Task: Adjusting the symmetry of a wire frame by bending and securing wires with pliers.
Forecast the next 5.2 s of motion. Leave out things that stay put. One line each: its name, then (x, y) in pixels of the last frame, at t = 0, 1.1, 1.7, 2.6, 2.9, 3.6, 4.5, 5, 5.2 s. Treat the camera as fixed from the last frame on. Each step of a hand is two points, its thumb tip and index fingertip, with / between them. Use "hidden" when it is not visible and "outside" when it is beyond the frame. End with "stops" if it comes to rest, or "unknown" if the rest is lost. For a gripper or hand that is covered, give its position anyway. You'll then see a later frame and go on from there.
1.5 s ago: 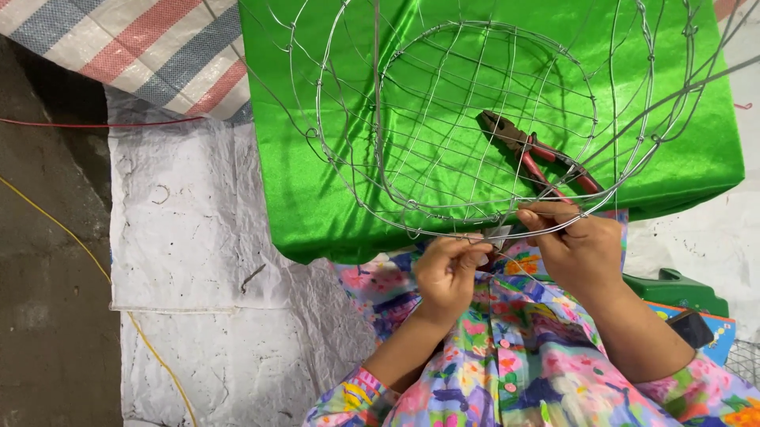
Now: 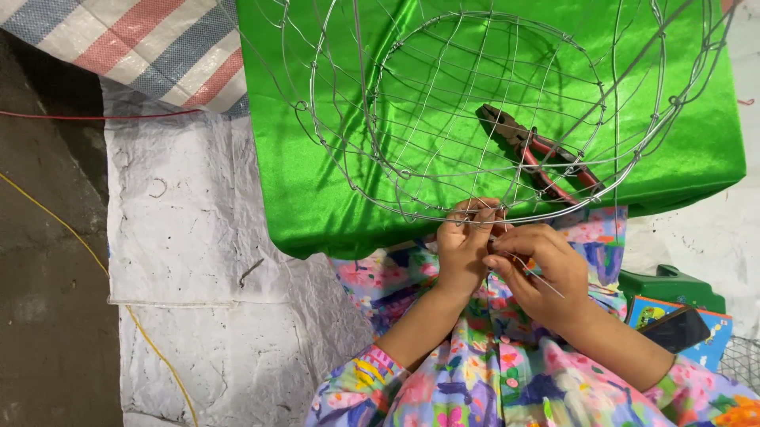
silver wire basket frame: (493, 93) (496, 90) (489, 94) (487, 92) (485, 94) (481, 95) (476, 91) stops
left hand: (491, 209)/(494, 202) (484, 221)/(470, 205) (473, 229)/(478, 267) (464, 240)/(490, 258) (463, 246)/(475, 252) (476, 253)/(490, 254) (446, 219)/(443, 195) (458, 220)/(447, 184) (461, 221)/(447, 184)
right hand: (489, 252)/(498, 242) (536, 214)/(520, 207) (517, 193)/(496, 209) (518, 191)/(499, 211) (525, 187)/(499, 209) (530, 182)/(504, 203) (528, 185)/(500, 203) (515, 230)/(502, 238) (513, 226)/(503, 248)

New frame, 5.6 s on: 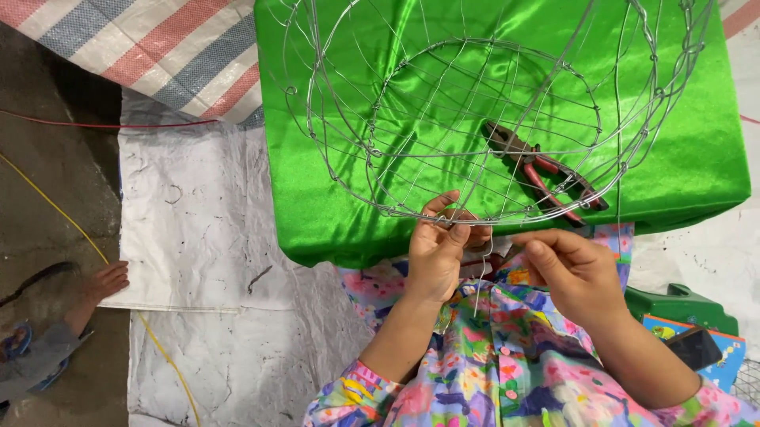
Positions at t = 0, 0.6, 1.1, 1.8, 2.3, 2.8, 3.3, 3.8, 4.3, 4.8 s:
silver wire basket frame: (484, 101) (489, 103) (492, 107) (494, 110) (499, 115) (499, 113) stops
left hand: (465, 227)/(455, 196) (477, 227)/(461, 194) (489, 245)/(470, 200) (488, 236)/(467, 206) (500, 244)/(473, 210) (482, 245)/(480, 235) (488, 239)/(497, 228) (479, 227)/(495, 225) (471, 229)/(483, 224) (476, 230)/(488, 216)
right hand: (530, 248)/(518, 244) (489, 263)/(490, 246) (498, 257)/(492, 253) (524, 243)/(527, 216) (526, 229)/(519, 224) (535, 229)/(532, 220) (535, 226)/(531, 222) (527, 227)/(519, 224) stops

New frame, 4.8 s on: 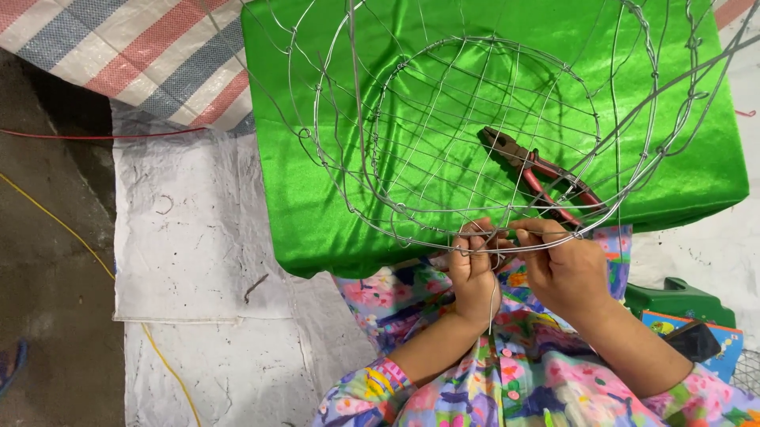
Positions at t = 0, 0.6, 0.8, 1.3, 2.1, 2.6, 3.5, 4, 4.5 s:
silver wire basket frame: (492, 115) (495, 118) (506, 115) stops
left hand: (474, 238)/(486, 223) (475, 228)/(493, 229) (477, 230)/(493, 230) (477, 233)/(489, 223) (499, 248)/(497, 239) (496, 244)/(493, 236) (472, 224)/(481, 209) (479, 222)/(483, 206) (472, 212)/(485, 221)
right hand: (525, 234)/(518, 228) (523, 237)/(519, 232) (520, 241)/(515, 233) (515, 237)/(514, 228) (519, 228)/(521, 226) (518, 231)/(516, 227) (532, 229)/(521, 220) (502, 256)/(489, 266) (489, 250)/(482, 247)

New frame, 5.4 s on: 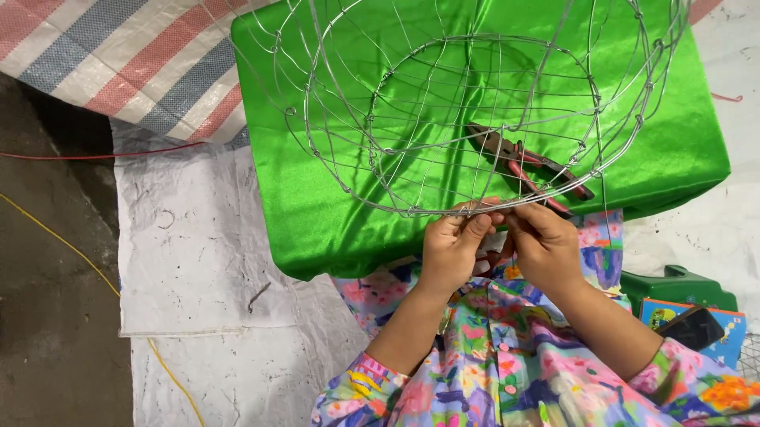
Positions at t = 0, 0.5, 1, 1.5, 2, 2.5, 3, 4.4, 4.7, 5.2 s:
left hand: (489, 214)/(495, 208) (494, 209)/(510, 204) (492, 200)/(509, 212) (485, 210)/(507, 206) (482, 214)/(505, 206) (472, 206)/(499, 212) (473, 207)/(491, 226) (472, 214)/(484, 211) (468, 214)/(481, 214) (467, 214)/(473, 206)
right hand: (511, 215)/(502, 209) (516, 213)/(507, 208) (518, 214)/(510, 213) (515, 220)/(503, 217) (515, 219)/(505, 217) (505, 232)/(495, 225) (503, 244)/(492, 238) (512, 206)/(505, 200) stops

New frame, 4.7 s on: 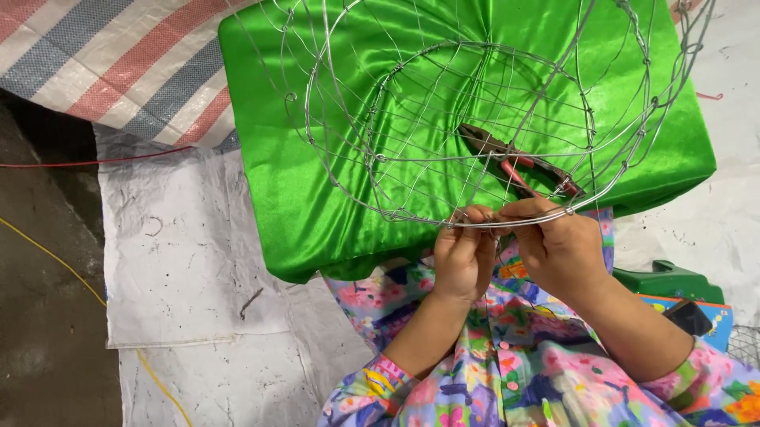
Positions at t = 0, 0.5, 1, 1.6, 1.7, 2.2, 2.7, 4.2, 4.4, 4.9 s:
left hand: (468, 217)/(481, 218) (468, 217)/(473, 210) (469, 214)/(469, 212) (467, 216)/(482, 215) (465, 215)/(481, 214) (455, 224)/(473, 220) (466, 230)/(465, 220) (482, 237)/(478, 230) (473, 234)/(474, 231) (456, 234)/(445, 230)
right hand: (515, 213)/(506, 210) (514, 210)/(507, 206) (514, 212)/(507, 214) (509, 220)/(502, 220) (508, 220)/(501, 220) (507, 215)/(500, 208) (511, 212)/(496, 208) (494, 219)/(488, 212) (498, 217)/(488, 211) (501, 219)/(490, 211)

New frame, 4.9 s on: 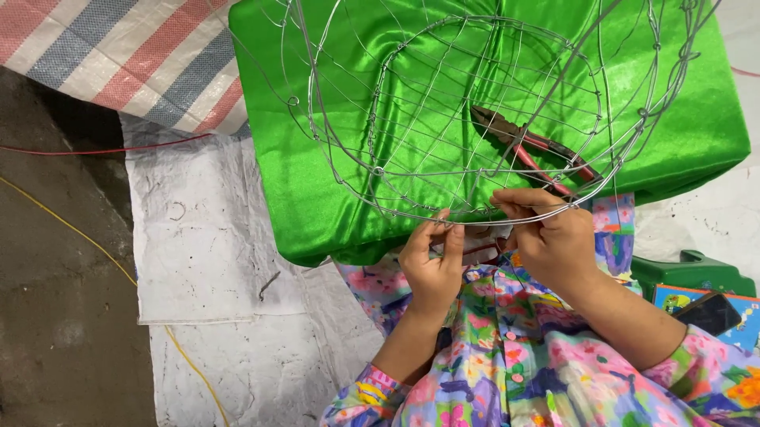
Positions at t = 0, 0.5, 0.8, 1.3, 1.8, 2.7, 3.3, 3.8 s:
silver wire basket frame: (489, 95) (486, 96) (483, 96) (485, 94) (484, 85) (480, 95) (487, 76) (479, 75)
left hand: (459, 221)/(448, 217) (469, 224)/(464, 223) (466, 224)/(464, 221) (482, 218)/(472, 200) (466, 202)/(467, 195) (460, 199)/(475, 219) (454, 187)/(475, 200) (469, 196)/(487, 208)
right hand: (505, 206)/(494, 198) (502, 203)/(491, 196) (496, 201)/(486, 190) (514, 216)/(514, 184) (500, 240)/(482, 234) (496, 202)/(486, 195) (497, 200)/(493, 196) (495, 174)/(486, 176)

